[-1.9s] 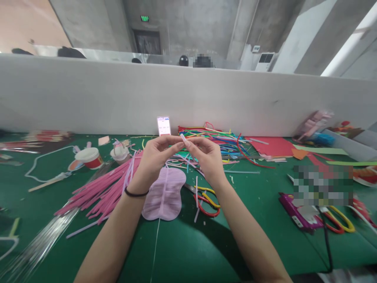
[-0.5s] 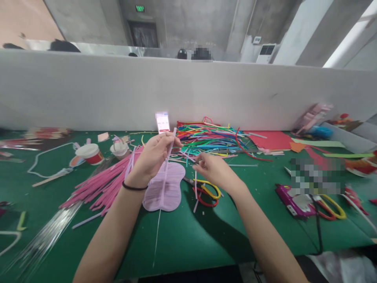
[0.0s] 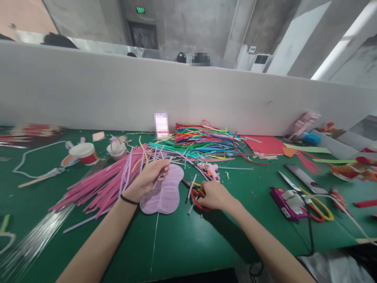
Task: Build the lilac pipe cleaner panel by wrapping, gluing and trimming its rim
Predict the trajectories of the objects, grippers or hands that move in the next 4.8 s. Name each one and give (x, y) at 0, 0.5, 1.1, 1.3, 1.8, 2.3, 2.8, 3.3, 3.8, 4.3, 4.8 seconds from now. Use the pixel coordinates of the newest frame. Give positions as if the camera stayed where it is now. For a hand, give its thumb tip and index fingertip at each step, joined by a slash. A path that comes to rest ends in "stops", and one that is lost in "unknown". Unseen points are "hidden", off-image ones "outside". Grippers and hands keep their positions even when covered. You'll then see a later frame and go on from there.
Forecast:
lilac pipe cleaner panel: (162, 191) (178, 173) (171, 188) stops
red and yellow handled scissors: (197, 193) (203, 184) (216, 197) (225, 187) (222, 184) (215, 185) (211, 189) (210, 191) (209, 193) (206, 196) (202, 190)
short lilac pipe cleaner piece: (162, 163) (157, 175) (159, 174) (164, 156) (165, 159) (166, 163) (202, 157) (204, 164) (204, 166) hidden hidden
left hand: (174, 163)/(166, 169) (169, 160)/(166, 166) (167, 160)/(168, 163) (172, 163)/(171, 166) (170, 199)/(175, 196) (172, 176)/(170, 179) (200, 157)/(198, 161) (204, 166)/(204, 169) (203, 168)/(203, 170) (191, 172)/(188, 176) (172, 137)/(172, 136)
right hand: (203, 199)/(203, 195) (197, 187)/(199, 193) (208, 209)/(209, 202) (211, 191)/(216, 193) (209, 184)/(216, 189) (204, 190)/(209, 190) (204, 207)/(201, 190) (209, 208)/(202, 195) (206, 201)/(202, 197) (199, 196)/(204, 203) (202, 193)/(204, 192)

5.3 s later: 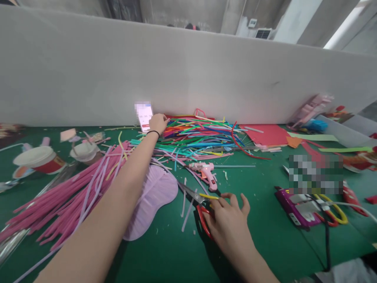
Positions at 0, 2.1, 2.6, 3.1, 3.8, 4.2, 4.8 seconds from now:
lilac pipe cleaner panel: (148, 198) (143, 225) (172, 185) (162, 204) (162, 203) (146, 196) (149, 195)
red and yellow handled scissors: (202, 207) (220, 254) stops
right hand: (205, 210)/(208, 210) (137, 187)/(157, 181) (197, 153)/(198, 156) (185, 172)/(191, 157) (186, 179)/(182, 177) (195, 171)/(194, 170) (182, 172)/(177, 167)

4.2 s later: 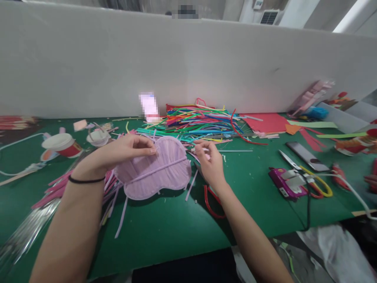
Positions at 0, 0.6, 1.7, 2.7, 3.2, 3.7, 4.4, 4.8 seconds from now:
lilac pipe cleaner panel: (155, 170) (157, 165) (140, 121) (146, 115) (143, 128) (147, 125) (150, 123) (153, 143)
pink hot glue gun: (202, 153) hidden (238, 112) (247, 78) (220, 91) (218, 91) (216, 91) (237, 92)
short lilac pipe cleaner piece: hidden hidden (129, 130) hidden hidden hidden hidden (128, 118)
left hand: (159, 152)/(156, 157) (149, 135)/(145, 137) (128, 129)/(128, 126) (133, 130)/(138, 128) (146, 139)/(150, 136) (144, 136)/(150, 134) (145, 137)/(153, 133) (131, 121)/(126, 120)
right hand: (195, 149)/(195, 149) (184, 147)/(180, 145) (229, 123)/(243, 119) (235, 95)/(248, 91) (218, 109)/(231, 101) (218, 111)/(228, 99) (221, 108)/(227, 100) (228, 103)/(234, 111)

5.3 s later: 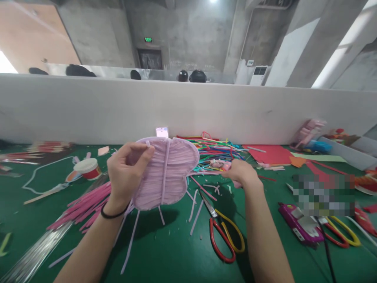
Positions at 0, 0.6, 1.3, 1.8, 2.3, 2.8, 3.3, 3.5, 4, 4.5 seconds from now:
lilac pipe cleaner panel: (165, 171) (160, 168) (177, 176) (174, 169) (199, 179) (200, 180) (202, 180) (201, 180) (200, 182) (200, 184)
pink hot glue gun: (227, 168) (216, 182) (219, 185) stops
short lilac pipe cleaner piece: (148, 144) (142, 141) (146, 150) (142, 147) (169, 158) (174, 162) (174, 164) (173, 165) hidden hidden
left hand: (153, 149)/(148, 149) (146, 146)/(143, 146) (152, 152)/(149, 154) (148, 149)/(146, 152) (170, 161)/(170, 161) (174, 167)/(177, 168) (173, 168)/(176, 170) (173, 168)/(175, 170) (173, 169)/(178, 172) (174, 165)/(174, 168)
right hand: (223, 174)/(230, 171) (216, 188)/(219, 185) (198, 176)/(194, 172) (198, 146)/(194, 148) (203, 151)/(201, 148) (203, 154)/(201, 151) (202, 155)/(200, 153) stops

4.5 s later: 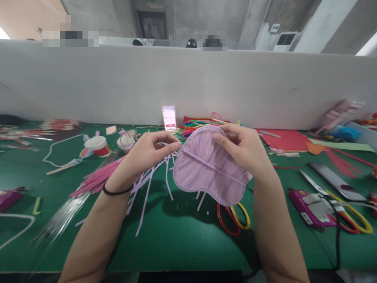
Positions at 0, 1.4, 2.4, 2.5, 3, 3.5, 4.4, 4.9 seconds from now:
lilac pipe cleaner panel: (211, 165) (209, 165) (184, 150) (185, 155) (197, 152) (198, 152) (198, 152) (192, 148)
left hand: (184, 144)/(182, 147) (183, 149)/(181, 153) (174, 126)/(163, 114) (180, 126)/(167, 111) (197, 125)/(184, 106) (198, 127)/(186, 110) (200, 128)/(188, 115) (189, 121)/(178, 110)
right hand: (213, 136)/(210, 133) (209, 138)/(207, 136) (208, 130)/(210, 122) (211, 122)/(209, 115) (208, 121)/(209, 124) (211, 125)/(213, 128) (213, 125)/(214, 128) (240, 82)/(231, 88)

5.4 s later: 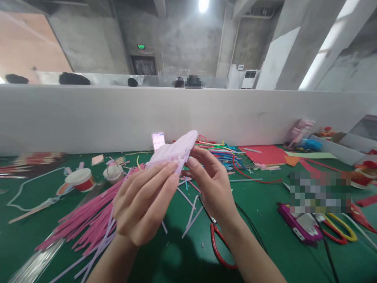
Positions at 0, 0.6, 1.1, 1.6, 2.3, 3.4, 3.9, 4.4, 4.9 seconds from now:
lilac pipe cleaner panel: (174, 153) (184, 186) (190, 192) (192, 191) (194, 192) (181, 188) (187, 189) (184, 185) (187, 189)
right hand: (187, 162)/(186, 151) (197, 166)/(197, 157) (197, 173)/(199, 173) (198, 173)/(198, 172) (201, 173)/(200, 174) (227, 146)/(218, 152) (222, 146)/(216, 154) (229, 145)/(221, 157) (196, 165)/(196, 163)

